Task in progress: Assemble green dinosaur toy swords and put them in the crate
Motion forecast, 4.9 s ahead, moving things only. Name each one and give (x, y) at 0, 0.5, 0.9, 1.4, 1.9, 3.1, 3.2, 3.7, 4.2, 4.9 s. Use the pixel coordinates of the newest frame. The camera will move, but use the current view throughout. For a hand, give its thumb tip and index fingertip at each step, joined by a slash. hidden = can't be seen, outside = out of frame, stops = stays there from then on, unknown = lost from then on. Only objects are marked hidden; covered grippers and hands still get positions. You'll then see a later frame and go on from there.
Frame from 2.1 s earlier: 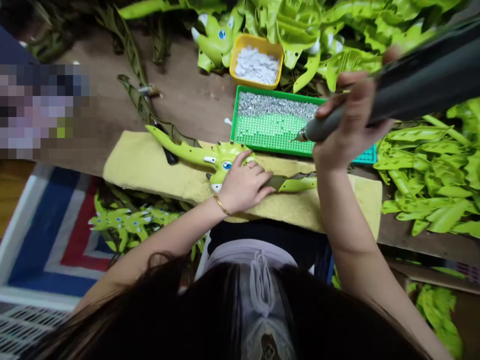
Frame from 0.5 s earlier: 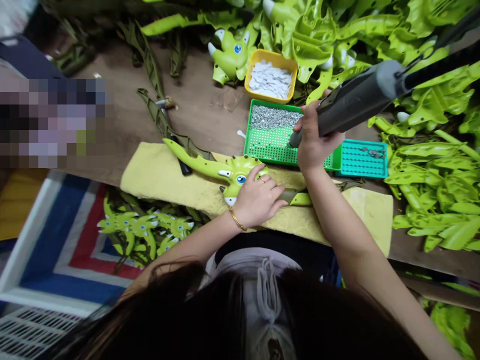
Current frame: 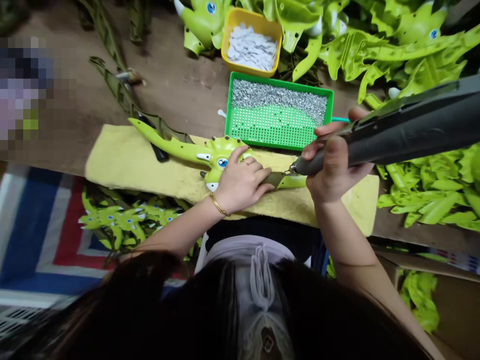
grey electric screwdriver: (394, 133) (379, 114) (343, 54) (307, 154) (297, 173) (318, 56) (317, 56) (291, 100) (294, 93) (281, 58)
assembled green dinosaur toy sword: (223, 162) (224, 163) (223, 163) (225, 160) (224, 160) (229, 165) (228, 165) (230, 164) (233, 168) (234, 166)
left hand: (275, 185)/(271, 174) (274, 184)/(272, 174) (210, 176)/(200, 170) (218, 173)/(207, 174) (216, 173)/(205, 174) (229, 188)/(212, 175) (228, 188)/(212, 175) (230, 187)/(210, 172) (231, 189)/(218, 176) (234, 187)/(223, 175)
right hand: (334, 139)/(359, 105) (327, 102)/(354, 61) (283, 75)/(285, 59) (281, 159)/(303, 104) (238, 200)/(254, 144) (270, 72)/(277, 69) (272, 67)/(277, 68) (251, 118)/(263, 74) (256, 115)/(268, 67) (262, 78)/(272, 31)

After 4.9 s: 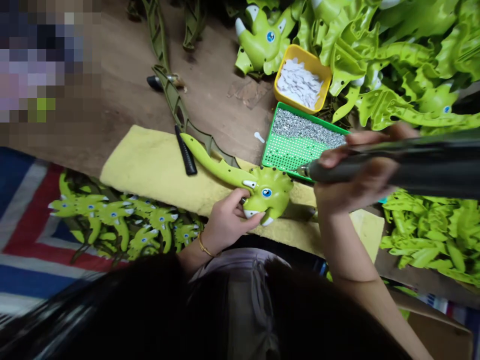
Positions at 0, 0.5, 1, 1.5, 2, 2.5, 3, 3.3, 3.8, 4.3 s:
grey electric screwdriver: (405, 165) (340, 267) (366, 226) (371, 120) (369, 199) (383, 193) (353, 126) (349, 131) (364, 158) hidden
assembled green dinosaur toy sword: (266, 193) (268, 192) (269, 193) (269, 194) (275, 200) (277, 200) (276, 199) (277, 200) (275, 200) (262, 201)
left hand: (264, 215)/(253, 200) (263, 218)/(247, 196) (265, 219)/(247, 196) (235, 172)/(220, 162) (245, 175)/(231, 168) (248, 178)/(232, 172) (247, 178)/(233, 171) (246, 179)/(232, 172) (249, 187)/(233, 171) (249, 187)/(234, 172)
right hand: (375, 169)/(396, 136) (267, 256)/(306, 225) (340, 205)/(352, 166) (321, 126)/(333, 105) (316, 207)/(348, 165) (315, 197)/(354, 132) (294, 135)/(316, 102) (291, 140)/(312, 110) (306, 169)/(341, 107) unknown

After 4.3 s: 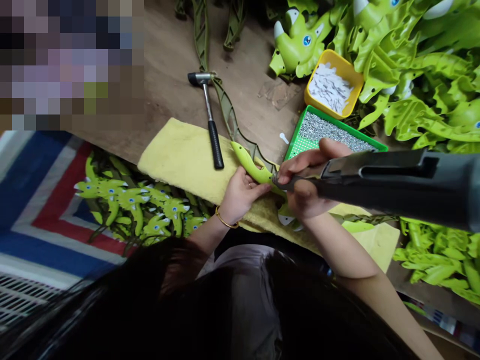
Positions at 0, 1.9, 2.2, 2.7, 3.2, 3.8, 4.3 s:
grey electric screwdriver: hidden (367, 100) outside (409, 177) stops
assembled green dinosaur toy sword: (285, 200) (292, 212) (306, 206) (211, 217) (137, 178) (188, 153) (168, 181)
small black-handled hammer: (210, 119) (210, 119) (210, 119) (210, 119) (210, 119) (212, 125) (213, 130)
small white plastic piece: hidden hidden hidden hidden hidden (205, 181) (186, 193)
left hand: (276, 185)/(259, 170) (260, 169)/(245, 149) (281, 201)/(296, 179) (160, 227)/(188, 222) (161, 227)/(142, 204) (180, 184)/(194, 188) (162, 211)/(178, 209)

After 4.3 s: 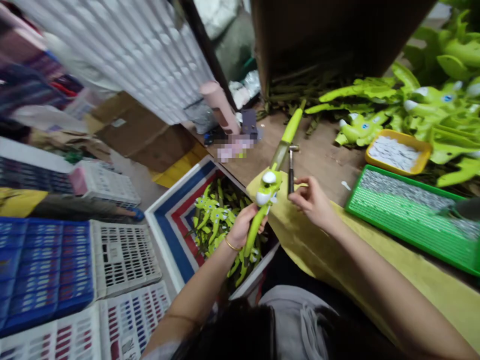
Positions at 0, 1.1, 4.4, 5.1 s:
assembled green dinosaur toy sword: (268, 190) (259, 218) (222, 221) hidden
small black-handled hammer: (291, 170) (339, 176) (315, 203) (315, 203)
left hand: (264, 203)/(264, 210) (255, 234)/(247, 226) (247, 213)/(246, 209) (375, 342)/(393, 356)
right hand: (282, 191)/(289, 185) (348, 208)/(345, 191) (368, 250)/(368, 238) unknown

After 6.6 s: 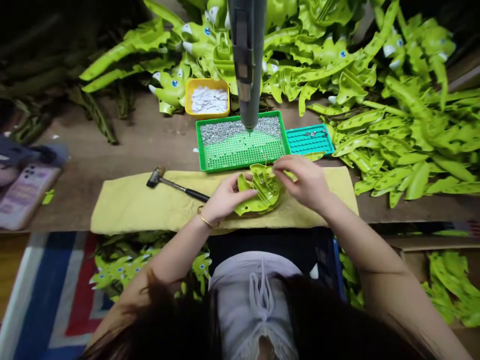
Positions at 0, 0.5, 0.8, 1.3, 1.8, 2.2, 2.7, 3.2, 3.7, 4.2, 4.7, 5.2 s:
green dinosaur half shell: (260, 190) (268, 188) (265, 189) (271, 196) (282, 194) (302, 188) (284, 193) (281, 201) (292, 187) (296, 190) (300, 188) (299, 187)
olive openwork plastic blade: hidden hidden hidden hidden hidden hidden hidden hidden (101, 164) (150, 192) (229, 192) (241, 194)
small wired LED light module: (273, 170) (269, 174) (271, 176) (277, 187) (291, 193) (309, 184) hidden hidden hidden hidden hidden (286, 205)
left hand: (262, 193)/(256, 181) (265, 191)/(259, 180) (267, 190)/(263, 179) (273, 196)/(269, 187) (275, 197)/(271, 182) (313, 211)/(312, 204) (271, 229)/(270, 219) (105, 142)/(97, 140) (85, 198)/(83, 175) (187, 183)/(188, 159) (268, 199)/(273, 187) (278, 200)/(282, 187)
right hand: (284, 166)/(280, 166) (311, 132)/(307, 130) (280, 167)/(276, 168) (277, 183)/(271, 183) (299, 187)/(301, 172) (318, 199)/(317, 194) (300, 203)/(295, 199) (281, 204)/(285, 200) (288, 190)/(288, 187) (295, 190)/(299, 189) (299, 196)/(297, 190) (300, 199)/(299, 194)

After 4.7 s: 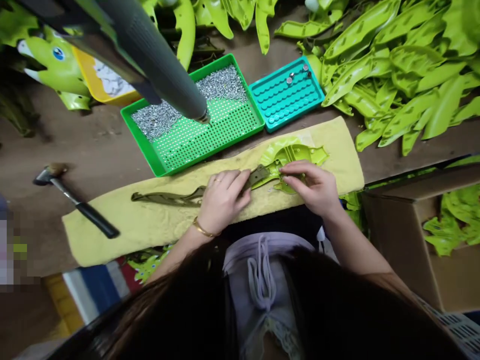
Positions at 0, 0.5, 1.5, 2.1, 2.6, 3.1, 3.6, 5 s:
green dinosaur half shell: (287, 163) (286, 160) (271, 160) (271, 163) (270, 164) (257, 169) (256, 166) (270, 160)
olive openwork plastic blade: (199, 194) (214, 193) (202, 182) (200, 181) (199, 182) (192, 186) (194, 189) (197, 189)
small wired LED light module: hidden (270, 195) hidden hidden hidden hidden hidden (267, 178)
left hand: (250, 187)/(254, 170) (262, 186)/(264, 169) (256, 180)/(256, 160) (257, 181)/(259, 161) (240, 185)/(240, 171) (179, 189)/(189, 192) (250, 177)/(251, 177) (259, 190)/(263, 180)
right hand: (285, 178)/(281, 172) (286, 181)/(283, 177) (266, 177)/(262, 155) (272, 164)/(264, 157) (274, 164)/(265, 152) (265, 166)/(256, 150) (263, 176)/(256, 154) (272, 181)/(272, 175)

